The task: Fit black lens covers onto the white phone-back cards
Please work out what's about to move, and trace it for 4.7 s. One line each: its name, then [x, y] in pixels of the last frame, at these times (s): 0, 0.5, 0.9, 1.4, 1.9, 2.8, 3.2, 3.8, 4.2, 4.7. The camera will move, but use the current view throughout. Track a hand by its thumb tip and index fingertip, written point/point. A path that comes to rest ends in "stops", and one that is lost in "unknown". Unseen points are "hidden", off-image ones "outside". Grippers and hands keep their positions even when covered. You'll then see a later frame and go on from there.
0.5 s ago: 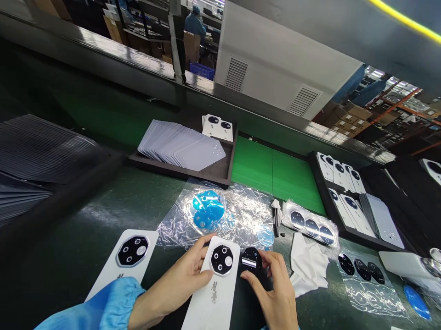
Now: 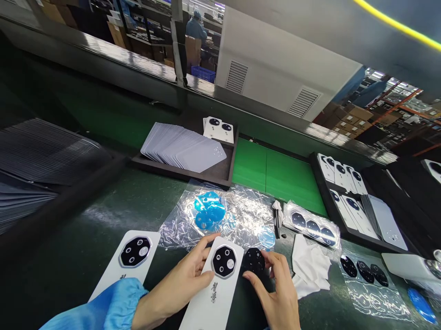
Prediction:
white phone-back card: [214, 289] [216, 296] [215, 300] [213, 302] [208, 304] [204, 309] [202, 311] [209, 322] [203, 327] [191, 320]
round black lens cover: [254, 262] [230, 271] [228, 271] [228, 271] [222, 272] [219, 272] [218, 274] [221, 288] [216, 294] [213, 287]
left hand: [221, 274]/[222, 235] [220, 281]/[224, 241] [219, 281]/[224, 243] [219, 279]/[223, 245] [225, 257]/[223, 254] [225, 277]/[219, 246] [226, 284]/[221, 244] [227, 270]/[224, 266] [228, 268]/[216, 277] [231, 266]/[215, 268]
right hand: [250, 267]/[259, 252] [228, 280]/[238, 259] [221, 278]/[231, 261] [222, 280]/[229, 261] [216, 285]/[224, 258] [236, 267]/[230, 268] [236, 270]/[230, 271] [234, 273]/[236, 286] [227, 274]/[232, 292] [231, 272]/[230, 296]

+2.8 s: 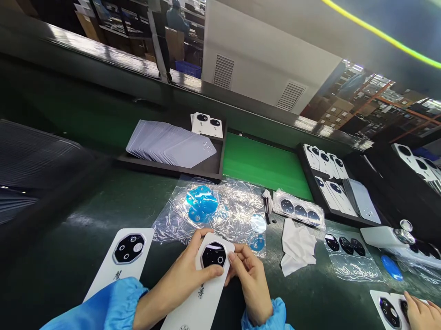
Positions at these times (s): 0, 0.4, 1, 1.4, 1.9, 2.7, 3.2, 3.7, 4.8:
white phone-back card: [201, 290] [199, 292] [206, 299] [200, 304] [188, 299] [202, 294] stops
round black lens cover: [214, 257] [212, 258] [216, 270] [211, 276] [208, 269] [223, 260] stops
left hand: [220, 260]/[213, 235] [221, 266]/[215, 233] [220, 253]/[218, 251] [221, 251]/[211, 261] [224, 249]/[210, 253] [224, 279]/[222, 255] [223, 258]/[219, 258] [219, 247]/[212, 258] [223, 250]/[217, 257]
right hand: [228, 250]/[224, 253] [229, 252]/[224, 255] [226, 254]/[230, 268] [220, 256]/[226, 273] [224, 253]/[225, 276] [228, 247]/[229, 257] [229, 253]/[234, 255] [230, 244]/[228, 253] [231, 244]/[228, 255]

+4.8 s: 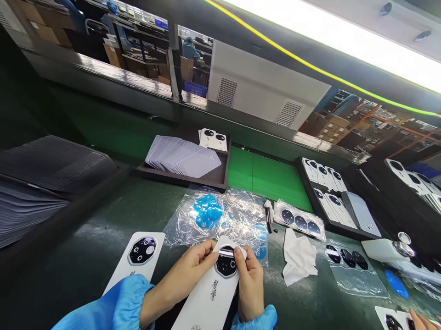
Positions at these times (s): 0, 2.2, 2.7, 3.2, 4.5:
white phone-back card: [212, 291] [201, 160] [203, 160] [200, 158] [197, 150]
fanned stack of grey cards: [181, 157] [174, 152] [183, 152] [185, 154] [171, 147]
left hand: [229, 251]/[222, 260] [197, 168]/[198, 161] [186, 158]/[180, 142] [173, 143]/[170, 136] [193, 161]/[197, 147]

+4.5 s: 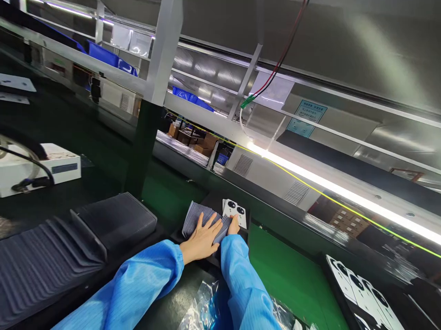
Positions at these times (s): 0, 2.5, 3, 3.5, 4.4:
white phone-back card: [222, 229] [221, 242] stops

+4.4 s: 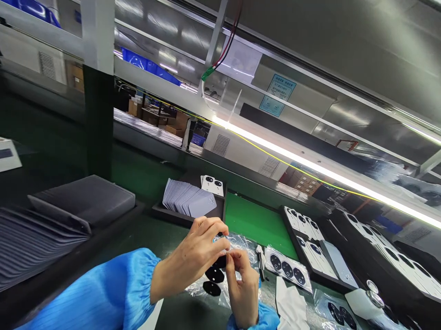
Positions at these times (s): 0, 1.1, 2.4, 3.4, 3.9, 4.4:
clear strip of three black lens covers: [215, 273] [230, 275] [246, 283] [247, 280] [246, 277] [245, 268]
left hand: [218, 243]/[226, 251] [231, 241]/[232, 235] [256, 302]/[255, 306] [247, 290]/[245, 299] [242, 287]/[241, 297] [237, 272]/[239, 284]
right hand: [227, 256]/[222, 259] [251, 251]/[247, 256] [255, 271]/[255, 268] [254, 267]/[255, 265] [253, 265]/[252, 263] [255, 253]/[254, 253]

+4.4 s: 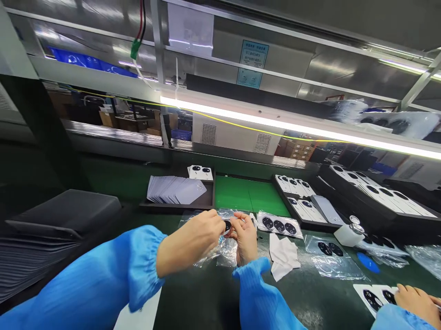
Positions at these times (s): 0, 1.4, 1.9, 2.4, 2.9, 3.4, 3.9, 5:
clear strip of three black lens covers: [223, 227] [223, 227] [224, 223] [227, 221] [228, 220] [227, 219] [224, 220] [215, 238]
left hand: [215, 232]/[219, 241] [224, 233]/[230, 227] [222, 229]/[231, 225] [224, 227]/[234, 222] [225, 226]/[235, 222] [224, 225]/[232, 224] [222, 222]/[229, 227] [222, 218]/[220, 222]
right hand: [229, 213]/[234, 215] [229, 236]/[229, 219] [236, 232]/[231, 229] [238, 229]/[233, 228] [238, 226]/[232, 228] [231, 227]/[225, 228] [227, 227]/[222, 230] [240, 221]/[241, 217]

